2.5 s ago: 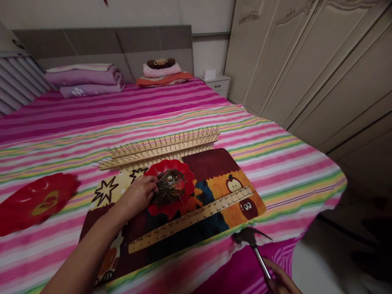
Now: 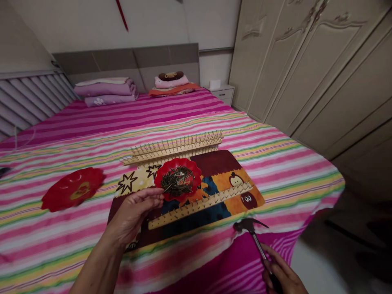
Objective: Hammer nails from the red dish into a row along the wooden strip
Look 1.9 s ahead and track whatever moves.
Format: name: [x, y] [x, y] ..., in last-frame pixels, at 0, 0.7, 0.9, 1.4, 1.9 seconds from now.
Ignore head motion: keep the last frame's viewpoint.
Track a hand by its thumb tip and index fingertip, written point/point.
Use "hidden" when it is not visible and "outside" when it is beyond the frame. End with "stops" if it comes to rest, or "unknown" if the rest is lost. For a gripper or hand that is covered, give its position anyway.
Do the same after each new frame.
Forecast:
claw hammer: [258, 245] [260, 257] [260, 257] [259, 262] [187, 248]
small metal nail: [163, 195] [160, 224] [164, 223] [166, 221] [163, 222]
left hand: [162, 198]/[161, 190] [163, 226]/[161, 225] [165, 224]/[164, 223] [166, 224]/[168, 223] [163, 224]/[167, 227]
right hand: [265, 253]/[259, 242] [263, 266]/[259, 249] [264, 266]/[259, 250] [264, 278]/[260, 256] [194, 262]/[182, 233]

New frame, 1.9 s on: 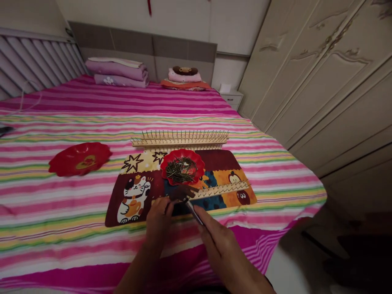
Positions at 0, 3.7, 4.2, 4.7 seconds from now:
left hand: [170, 200]/[173, 204] [189, 159]/[190, 161] [191, 158]/[192, 163] [171, 172]/[165, 173]

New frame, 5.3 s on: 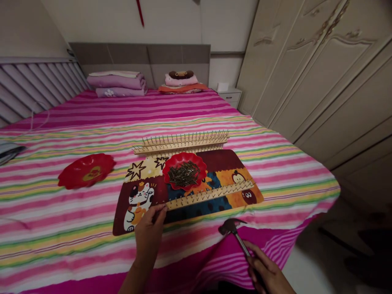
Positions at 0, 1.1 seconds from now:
claw hammer: [243, 246] [187, 218]
right hand: [248, 252]/[242, 240] [195, 231]/[184, 209]

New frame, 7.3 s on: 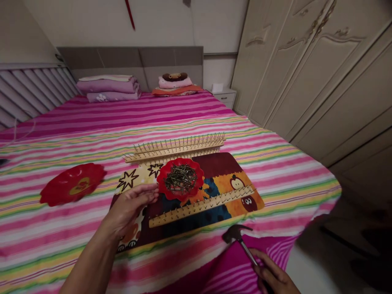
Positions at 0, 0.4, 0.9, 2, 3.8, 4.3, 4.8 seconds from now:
claw hammer: [248, 253] [247, 257] [247, 258] [216, 266] hidden hidden [247, 263]
small metal nail: [158, 188] [147, 224] [154, 225] [153, 224] hidden hidden hidden
small metal nail: hidden hidden hidden hidden hidden [158, 190] [137, 231]
left hand: [157, 193]/[157, 186] [146, 228]/[144, 221] [154, 226]/[151, 225] [152, 227]/[153, 224] [172, 188]/[172, 191] [157, 194]/[158, 190] [136, 232]/[137, 226]
right hand: [256, 259]/[249, 249] [254, 266]/[248, 252] [252, 268]/[248, 253] [225, 284]/[215, 258] unknown

